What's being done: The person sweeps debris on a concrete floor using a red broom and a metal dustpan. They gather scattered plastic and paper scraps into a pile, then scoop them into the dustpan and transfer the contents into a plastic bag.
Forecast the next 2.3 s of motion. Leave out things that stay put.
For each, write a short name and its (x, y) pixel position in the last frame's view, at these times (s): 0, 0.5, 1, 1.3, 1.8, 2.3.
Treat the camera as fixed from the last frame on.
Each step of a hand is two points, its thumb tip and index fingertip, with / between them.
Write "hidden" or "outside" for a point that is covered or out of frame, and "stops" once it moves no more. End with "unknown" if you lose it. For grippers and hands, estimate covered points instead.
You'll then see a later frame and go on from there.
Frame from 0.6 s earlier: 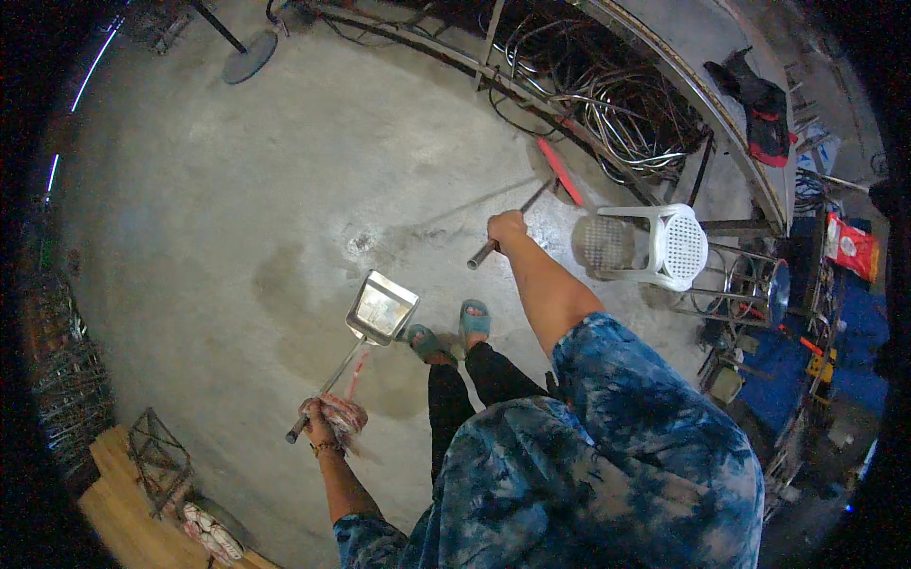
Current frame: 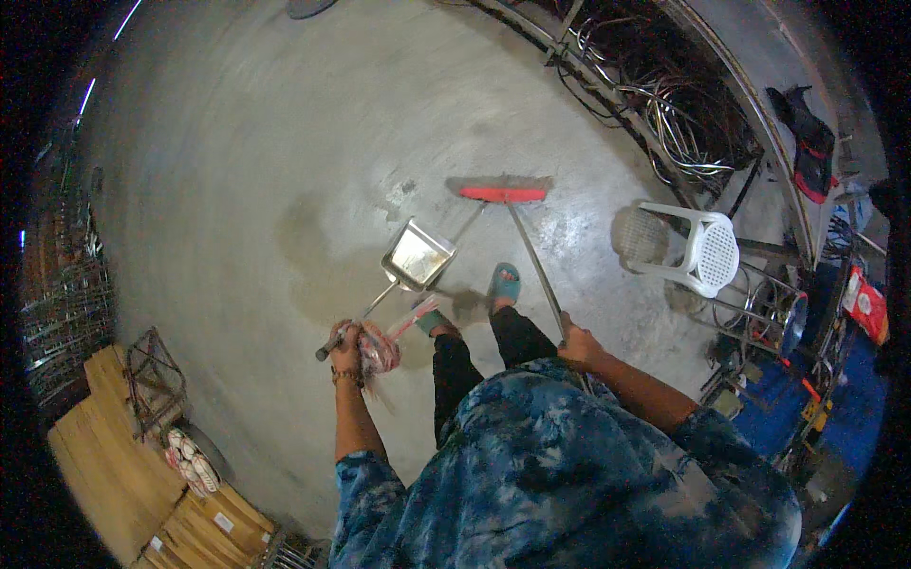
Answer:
red broom with metal handle: (512, 213) (517, 217) (527, 208) (528, 205) (495, 153) (512, 195)
long-handled metal dustpan: (417, 256) (394, 269) (380, 271) (377, 275) (368, 265) (373, 265)
clear and red plastic bag: (377, 349) (361, 358) (371, 348) (373, 344) (367, 347) (376, 351)
left hand: (355, 327)/(351, 323) (344, 333)/(342, 329) (359, 316)/(353, 312) (361, 312)/(356, 305) (357, 316)/(349, 309) (363, 320)/(355, 313)
right hand: (566, 343)/(568, 309) (585, 319)/(591, 302) (581, 238)/(593, 239) (574, 218)/(579, 214) (608, 278)/(619, 273) (601, 342)/(612, 345)

